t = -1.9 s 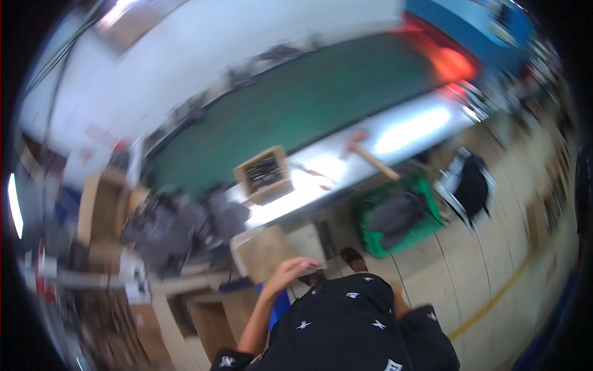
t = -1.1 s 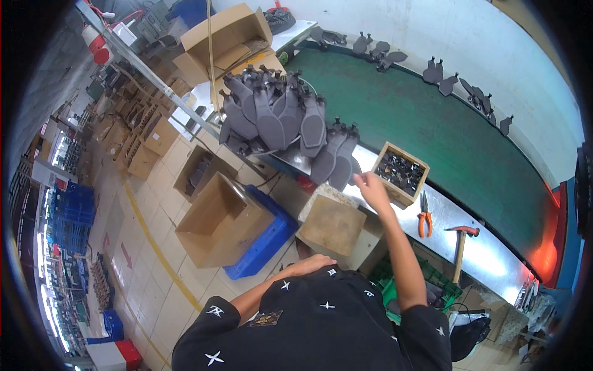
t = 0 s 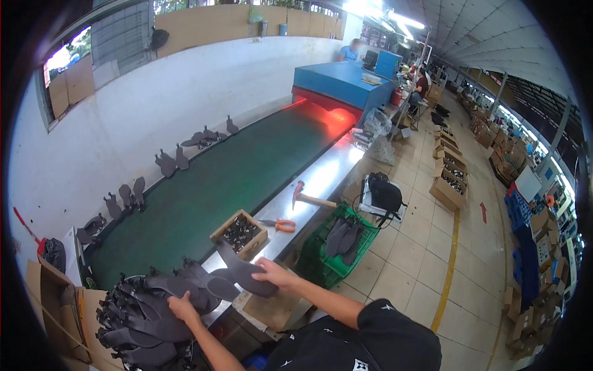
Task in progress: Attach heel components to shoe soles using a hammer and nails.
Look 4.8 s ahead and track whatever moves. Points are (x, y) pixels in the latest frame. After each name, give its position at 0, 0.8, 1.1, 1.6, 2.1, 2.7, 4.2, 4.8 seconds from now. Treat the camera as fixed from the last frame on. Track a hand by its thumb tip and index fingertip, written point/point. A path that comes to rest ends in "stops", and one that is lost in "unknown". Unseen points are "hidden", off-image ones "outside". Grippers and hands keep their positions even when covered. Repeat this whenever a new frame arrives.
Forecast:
dark gray heeled shoe sole: (244, 271) (313, 228) (301, 228) (318, 225) (324, 241) (299, 251) outside outside
dark gray heeled shoe sole: (181, 290) (215, 261) (299, 248) (321, 237) (324, 243) (299, 254) outside outside
left hand: (187, 293)/(173, 298) (223, 278)/(197, 270) (303, 243)/(290, 234) (299, 250)/(310, 242) (312, 244)/(308, 236) (297, 256)/(296, 249) outside outside
right hand: (251, 276)/(253, 268) (323, 234)/(310, 229) (310, 248)/(307, 244) (328, 239)/(326, 236) (335, 239)/(332, 232) (306, 240)/(297, 238) (299, 321)/(302, 321) (306, 336)/(308, 332)

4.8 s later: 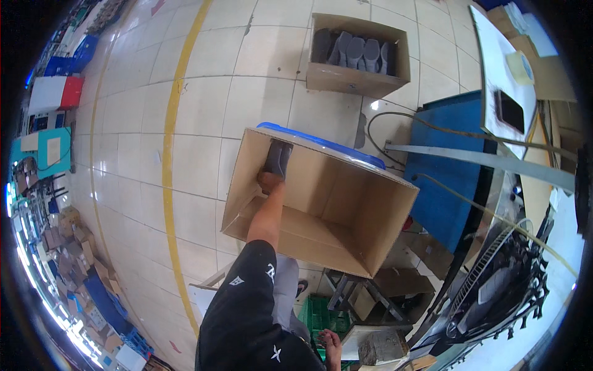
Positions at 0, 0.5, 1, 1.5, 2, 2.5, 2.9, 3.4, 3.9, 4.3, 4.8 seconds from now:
stack of dark gray shoe soles: hidden hidden (432, 346) (430, 329) outside outside outside (407, 369) (345, 303) (296, 196) (292, 177)
dark shoe sole with white heel patch: hidden hidden hidden (443, 325) (447, 346) (436, 331) (429, 347) hidden hidden hidden hidden
left hand: (275, 176)/(264, 178) (219, 189)/(211, 175) (229, 190)/(215, 178) (443, 329)/(444, 318) (426, 352)/(436, 346) (429, 332)/(443, 318) (425, 349)/(427, 343) outside/(405, 362) (340, 288)/(340, 269) (238, 204)/(230, 181) (249, 206)/(246, 184)
right hand: (327, 334)/(325, 329) (323, 333)/(319, 327) (352, 367)/(346, 360) (425, 327)/(427, 331) outside outside outside outside/(404, 368) (347, 310)/(358, 300) (301, 194)/(303, 190) (303, 184)/(307, 182)

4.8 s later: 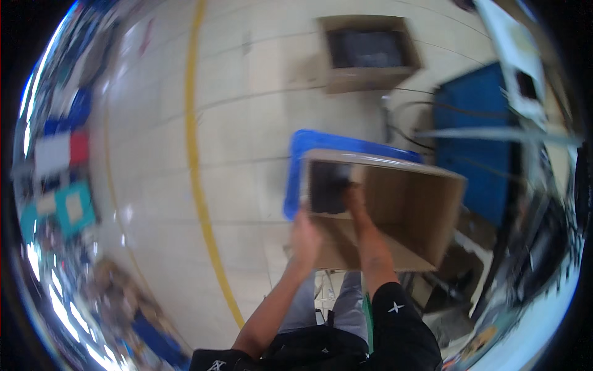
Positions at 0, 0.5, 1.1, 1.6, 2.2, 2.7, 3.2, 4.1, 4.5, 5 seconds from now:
pair of dark gray shoe soles: (492, 305) (492, 305) (481, 317) (423, 362) (424, 365) (467, 339) (428, 321) (378, 190) (334, 191) hidden
dark gray heeled shoe sole: hidden hidden hidden hidden hidden hidden (492, 340) hidden hidden (492, 308)
large open cardboard box: (378, 211) (350, 192) hidden hidden (418, 269) (418, 269) (418, 269) (380, 199) (353, 209) (376, 205)
left hand: (308, 228)/(300, 207) (280, 208)/(277, 188) (494, 281)/(500, 262) (494, 268)/(497, 259) (476, 294)/(484, 273) (464, 341)/(471, 330) (433, 326)/(439, 312) (309, 219)/(302, 204) (282, 220)/(278, 212) (464, 273)/(459, 268)
right hand: (344, 192)/(347, 188) (486, 323)/(482, 314) (488, 328)/(485, 320) outside/(427, 364) outside/(421, 370) (466, 357)/(466, 350) (432, 338)/(438, 328) (371, 193)/(373, 184) (326, 208)/(323, 204) (483, 303)/(483, 305)

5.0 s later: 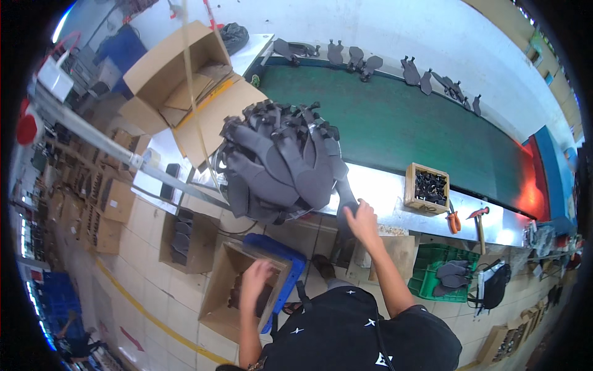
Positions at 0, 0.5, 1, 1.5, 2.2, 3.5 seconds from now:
dark gray heeled shoe sole: (347, 204) (368, 203) (369, 196) stops
stack of dark gray shoe soles: (312, 174) (312, 174) (298, 172) (276, 230) (275, 266) (252, 282)
left hand: (266, 264)/(270, 262) (290, 178)/(275, 169) (281, 169)/(272, 161) (265, 234)/(259, 218) (286, 329)/(285, 322) (321, 301)/(320, 304)
right hand: (346, 211)/(358, 203) (371, 198)/(374, 198) (305, 172)/(321, 161) (287, 225)/(283, 220) (272, 260)/(272, 257) (312, 286)/(315, 282)

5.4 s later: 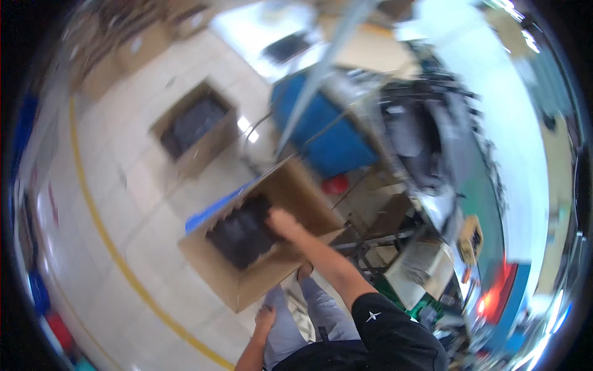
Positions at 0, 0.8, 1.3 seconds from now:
stack of dark gray shoe soles: hidden (458, 126) (456, 179)
left hand: (282, 299)/(272, 296) (450, 126)/(436, 107) (444, 192)/(432, 169)
right hand: (285, 207)/(288, 202) (469, 144)/(480, 139) (475, 206)/(467, 192)

